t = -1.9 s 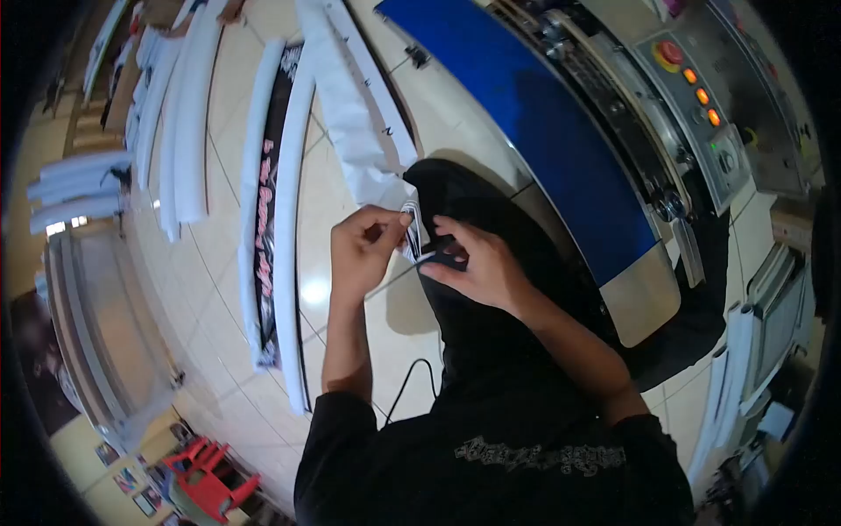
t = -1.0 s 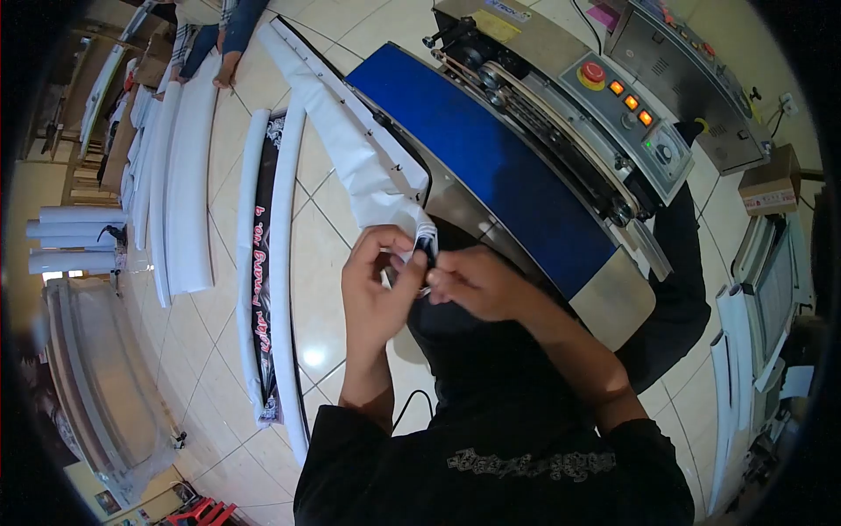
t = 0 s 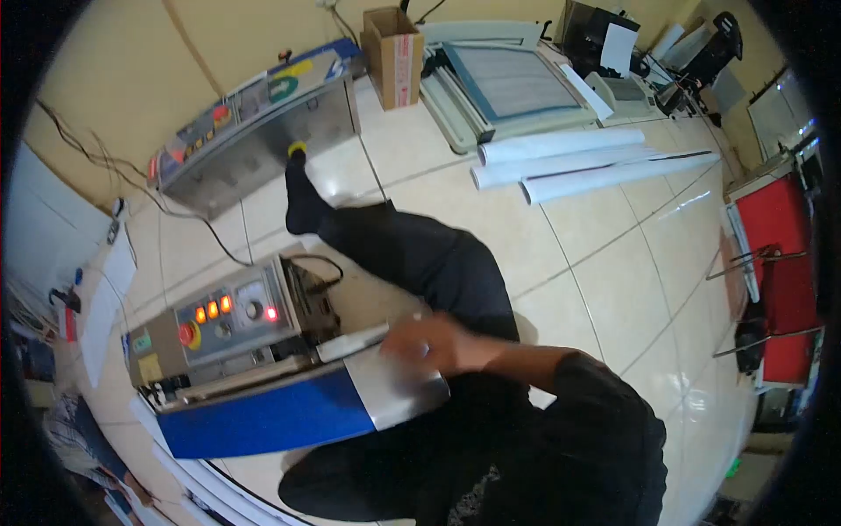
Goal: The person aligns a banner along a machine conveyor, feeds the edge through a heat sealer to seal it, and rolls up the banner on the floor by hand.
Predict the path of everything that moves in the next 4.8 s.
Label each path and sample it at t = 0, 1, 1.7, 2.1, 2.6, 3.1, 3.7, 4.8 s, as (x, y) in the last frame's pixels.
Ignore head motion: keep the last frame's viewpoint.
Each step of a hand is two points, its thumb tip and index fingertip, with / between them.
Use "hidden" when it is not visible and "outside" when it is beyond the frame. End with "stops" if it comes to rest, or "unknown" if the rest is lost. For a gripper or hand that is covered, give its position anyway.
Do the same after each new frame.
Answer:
plain white rolled banner: (562, 167) (562, 167) (579, 164) (589, 163) (580, 189) (571, 179) (541, 204) (567, 186)
left hand: (367, 472)/(356, 461) (376, 399)/(366, 387) (385, 397)/(376, 385) (389, 404)/(385, 392) (413, 395)/(414, 384) (442, 406)/(448, 390) (446, 385)/(432, 359) (441, 393)/(440, 381)
right hand: (399, 362)/(384, 355) (546, 199)/(539, 187) (473, 190)/(472, 182) (477, 175)/(475, 162) (487, 256)/(487, 249) (527, 195)/(526, 198) (521, 232)/(516, 219) (484, 179)/(478, 160)

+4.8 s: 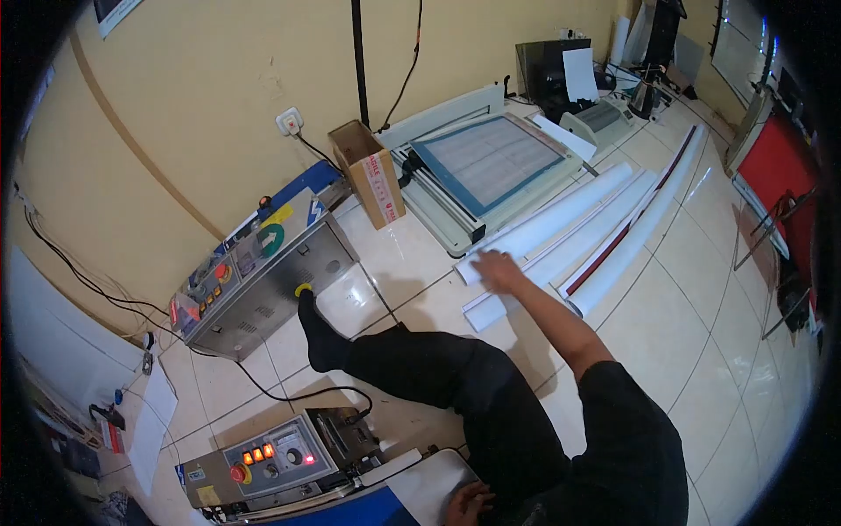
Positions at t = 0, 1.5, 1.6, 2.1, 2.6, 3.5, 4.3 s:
rolled banner with blue print: (548, 222) (519, 384) (515, 390) (507, 414) (563, 389) (542, 387) (544, 419)
left hand: (478, 496)/(478, 484) (465, 513)/(450, 497) (459, 510)/(444, 496) (449, 504)/(441, 494) (470, 473)/(474, 478) (412, 449)/(421, 443) (416, 474)/(416, 468)
right hand: (485, 280)/(475, 262) (599, 308)/(614, 299) (600, 298)/(617, 294) (556, 341)/(585, 319) (632, 331)/(647, 329) (596, 353)/(619, 323) (501, 523)/(486, 492)

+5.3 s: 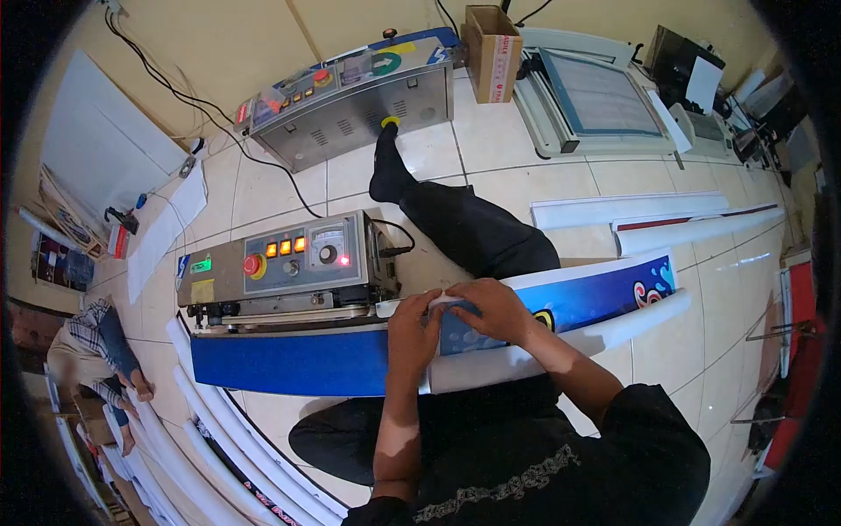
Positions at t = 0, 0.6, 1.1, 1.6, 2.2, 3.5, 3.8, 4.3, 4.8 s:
rolled banner with blue print: (559, 322) (560, 321) (562, 322) (564, 321) (557, 323) (525, 328) (502, 326) (489, 333) (477, 334)
left hand: (442, 307)/(439, 294) (434, 307)/(431, 308) (436, 308)/(432, 301) (442, 309)/(439, 302) (429, 303)/(429, 304) (392, 321)/(379, 328) (368, 321)/(353, 335) (351, 323)/(336, 336) (300, 345)/(298, 348)
right hand: (455, 312)/(451, 292) (457, 311)/(457, 300) (454, 307)/(452, 300) (452, 307)/(449, 301) (518, 300)/(516, 296) (491, 293)/(493, 293) (465, 295)/(466, 294) (470, 296)/(471, 293) (462, 298)/(463, 294)

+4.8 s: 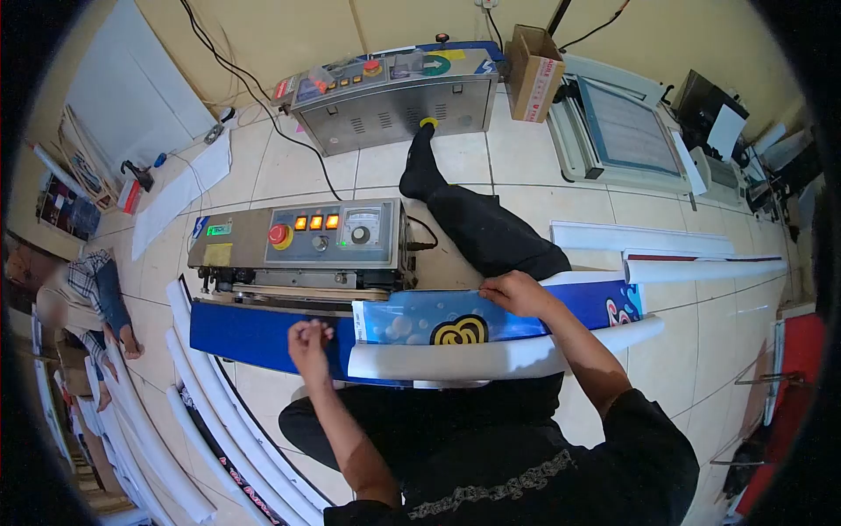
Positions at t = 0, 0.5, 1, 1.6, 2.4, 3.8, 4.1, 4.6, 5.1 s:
rolled banner with blue print: (493, 334) (480, 337) (469, 338) (465, 339) (458, 342) (430, 339) (424, 340) (415, 339) (406, 338)
left hand: (314, 322)/(311, 325) (441, 348)/(435, 339) (395, 336)/(371, 322) (388, 332)/(328, 328) unknown
right hand: (484, 297)/(483, 293) (508, 298)/(508, 294) (519, 298)/(517, 291) (513, 296)/(512, 290) (557, 302)/(556, 295) (544, 294)/(541, 288) (549, 294)/(546, 288) (563, 293)/(560, 288) (581, 292)/(578, 291)

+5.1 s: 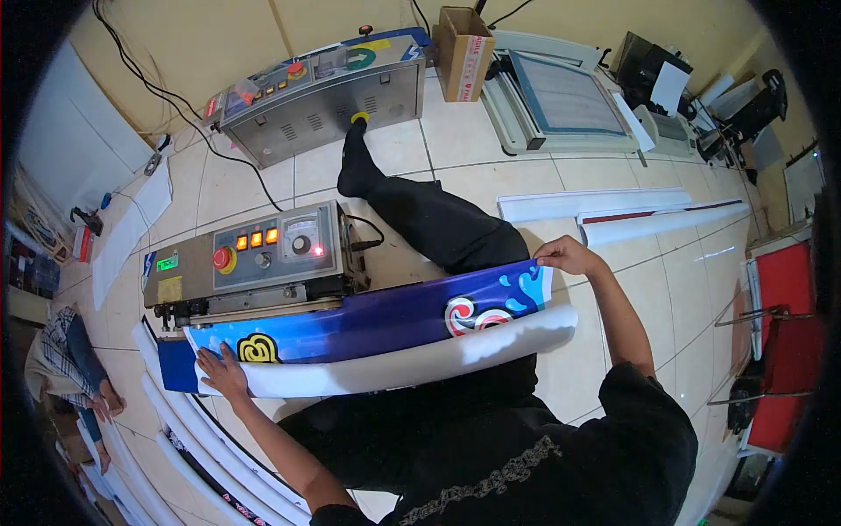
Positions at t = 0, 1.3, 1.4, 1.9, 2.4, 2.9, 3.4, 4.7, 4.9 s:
rolled banner with blue print: (368, 342) (301, 358) (313, 352) (301, 350) (288, 352) (254, 357) (249, 359) (233, 357) (228, 359)
left hand: (223, 345)/(200, 349) (182, 345)/(174, 348) (181, 344)/(177, 342) (155, 329)/(160, 324) (152, 330)/(153, 325) (143, 324)/(146, 325) (133, 330)/(135, 333) (159, 327)/(157, 323) (154, 328)/(153, 327)
right hand: (539, 264)/(536, 264) (513, 264)/(513, 265) (506, 267)/(507, 267) (485, 272)/(485, 271) (468, 276)/(469, 278) (451, 281)/(454, 284) (430, 287)/(433, 289) (356, 390)/(333, 363) (353, 395)/(325, 373)

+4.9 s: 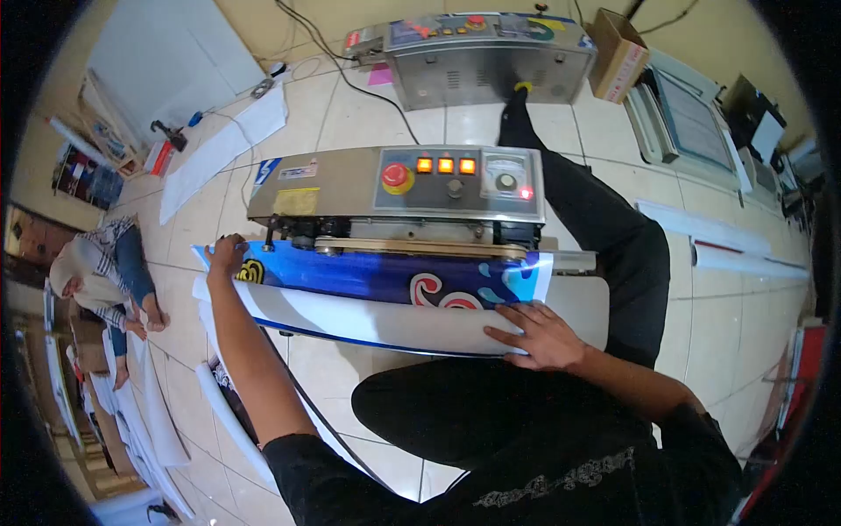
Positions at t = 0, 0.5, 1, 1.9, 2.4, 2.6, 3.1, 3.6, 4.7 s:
rolled banner with blue print: (352, 296) (333, 300) (321, 293) (296, 286) (293, 292) (282, 287) (282, 286) (262, 296) (238, 292)
left hand: (246, 247)/(244, 246) (250, 254)/(252, 244) (257, 249)/(257, 245) (244, 237)/(243, 239) (244, 212)/(249, 225) (241, 212)/(245, 224) (259, 274)/(257, 268) (315, 298)/(321, 292) (317, 298)/(316, 288)
right hand: (509, 358)/(489, 329) (492, 356)/(470, 334) (469, 351)/(449, 331) (427, 348)/(408, 327) (405, 345)/(389, 326) (400, 346)/(383, 327) (419, 356)/(432, 302) (364, 335)/(387, 290) (297, 317)/(330, 279)

